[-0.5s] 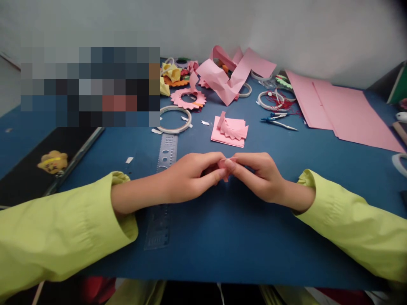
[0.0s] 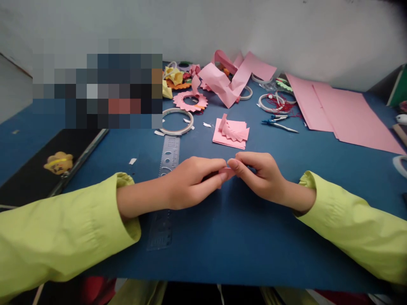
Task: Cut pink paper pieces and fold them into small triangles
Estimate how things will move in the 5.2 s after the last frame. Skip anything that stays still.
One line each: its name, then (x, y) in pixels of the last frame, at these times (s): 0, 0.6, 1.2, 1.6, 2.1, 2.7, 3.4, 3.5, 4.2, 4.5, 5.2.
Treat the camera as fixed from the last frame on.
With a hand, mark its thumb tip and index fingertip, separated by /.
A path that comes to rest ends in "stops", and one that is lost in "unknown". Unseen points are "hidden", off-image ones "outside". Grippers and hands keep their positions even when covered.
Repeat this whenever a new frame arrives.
small folded pink paper triangle: (229, 167) (231, 159) (243, 126) stops
pink paper square: hidden hidden hidden hidden (226, 140) (212, 158) (220, 147) (221, 149) (226, 158) stops
left hand: (226, 175)/(221, 186) (223, 155)/(221, 162) (218, 159)/(221, 161) (218, 160)/(220, 162) (217, 158)/(219, 160) (214, 140)/(216, 137) (222, 144)/(217, 142) (224, 147)/(220, 148) (230, 160)/(225, 157) stops
right hand: (230, 165)/(241, 179) (230, 165)/(243, 175) (231, 147)/(238, 141) (240, 142)/(241, 148) (239, 142)/(238, 144) (235, 171)/(231, 173) (226, 162)/(231, 166) (230, 156)/(229, 162) (231, 156)/(233, 165) (232, 154)/(226, 158) (231, 155)/(223, 157)

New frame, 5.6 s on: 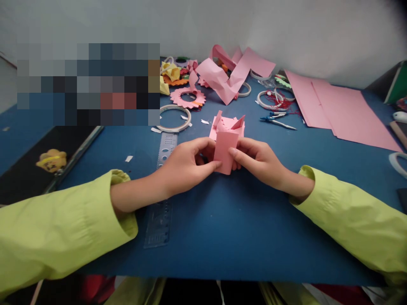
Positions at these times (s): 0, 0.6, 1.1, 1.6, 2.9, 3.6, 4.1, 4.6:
pink paper square: (225, 152) (229, 143) (232, 148) (231, 147) (228, 152) stops
left hand: (223, 162)/(224, 154) (220, 160)/(224, 155) (214, 162)/(224, 160) (213, 164)/(227, 154) (219, 160)/(223, 161) stops
right hand: (228, 152)/(220, 152) (239, 139)/(236, 131) (234, 145)/(234, 147) (233, 147)/(233, 127) (233, 159)/(227, 127) (233, 159)/(228, 125) (231, 160)/(231, 122) (229, 156)/(236, 169)

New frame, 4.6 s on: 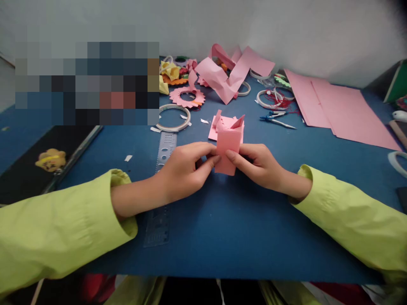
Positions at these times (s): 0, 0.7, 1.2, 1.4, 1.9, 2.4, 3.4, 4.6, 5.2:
pink paper square: (228, 152) (230, 159) (230, 163) (230, 163) (230, 159) (231, 157) (226, 156) (211, 163) (210, 163)
left hand: (218, 157)/(221, 160) (220, 162)/(221, 167) (220, 164)/(221, 170) (220, 165)/(221, 171) (218, 161)/(225, 165) (218, 161)/(224, 163) (221, 164)/(220, 172) (220, 155)/(221, 152) (216, 146)/(215, 150)
right hand: (228, 155)/(235, 169) (232, 150)/(245, 168) (244, 138)/(248, 168) (239, 141)/(247, 166) (226, 165)/(224, 171) (221, 175)/(218, 174) (221, 174)/(240, 174) (228, 172)/(231, 176) (226, 173)/(219, 170)

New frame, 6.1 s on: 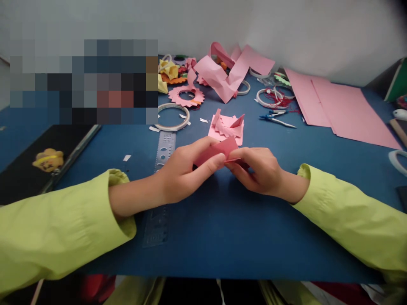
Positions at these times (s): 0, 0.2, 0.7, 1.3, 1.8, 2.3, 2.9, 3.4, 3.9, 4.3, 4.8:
pink paper square: (219, 152) (218, 157) (223, 158) (222, 168) (225, 162) (228, 164) (229, 162) (227, 155) (225, 152) (228, 153) (230, 154)
left hand: (224, 159)/(226, 154) (227, 168)/(228, 156) (217, 153)/(220, 158) (223, 159)/(223, 164) (223, 158)/(219, 168) (223, 161)/(218, 175) (222, 161)/(223, 168) (215, 154)/(216, 155) (210, 154)/(217, 157) (223, 164)/(221, 167) (220, 162)/(220, 166)
right hand: (228, 166)/(228, 164) (228, 164)/(229, 162) (227, 161)/(243, 164) (233, 155)/(239, 159) (233, 157)/(239, 161) (235, 152)/(241, 162) (230, 159)/(232, 163) (229, 166)/(217, 150) (226, 161)/(225, 152) (228, 158)/(227, 151) (229, 161)/(227, 155)

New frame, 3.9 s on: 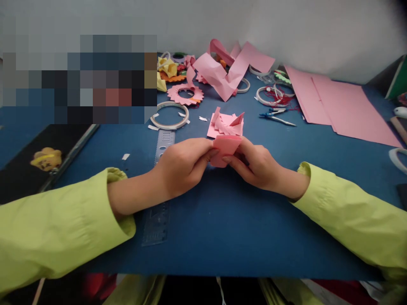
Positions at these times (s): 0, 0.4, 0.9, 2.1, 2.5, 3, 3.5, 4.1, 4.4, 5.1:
pink paper square: (225, 151) (228, 151) (230, 152) (227, 165) (228, 164) (221, 147) (217, 161) (213, 162) stops
left hand: (210, 152)/(216, 155) (223, 163)/(221, 166) (219, 160)/(220, 165) (221, 166)/(221, 170) (222, 164)/(218, 172) (218, 145)/(215, 154) (214, 156)/(204, 167) (207, 155)/(212, 138) (211, 154)/(211, 147) (211, 154)/(214, 150)
right hand: (226, 160)/(225, 150) (228, 156)/(227, 149) (229, 159)/(227, 154) (234, 154)/(234, 147) (234, 149)/(236, 154) (216, 183)/(230, 117) (223, 170)/(221, 161) (216, 184)/(219, 168) stops

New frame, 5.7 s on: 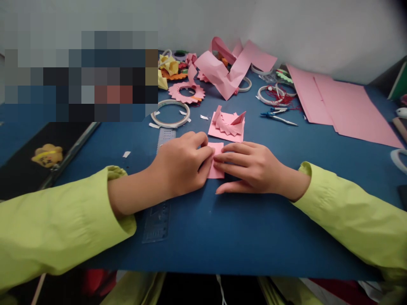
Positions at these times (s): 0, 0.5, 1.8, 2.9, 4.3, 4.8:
left hand: (212, 157)/(208, 157) (212, 157)/(208, 157) (211, 157)/(212, 153) (212, 157)/(212, 155) (209, 155)/(226, 146) (216, 150)/(223, 141)
right hand: (217, 196)/(219, 169) (224, 159)/(221, 158) (233, 164)/(232, 181) (229, 174)/(249, 189) (221, 169)/(225, 170) (233, 161)/(232, 162)

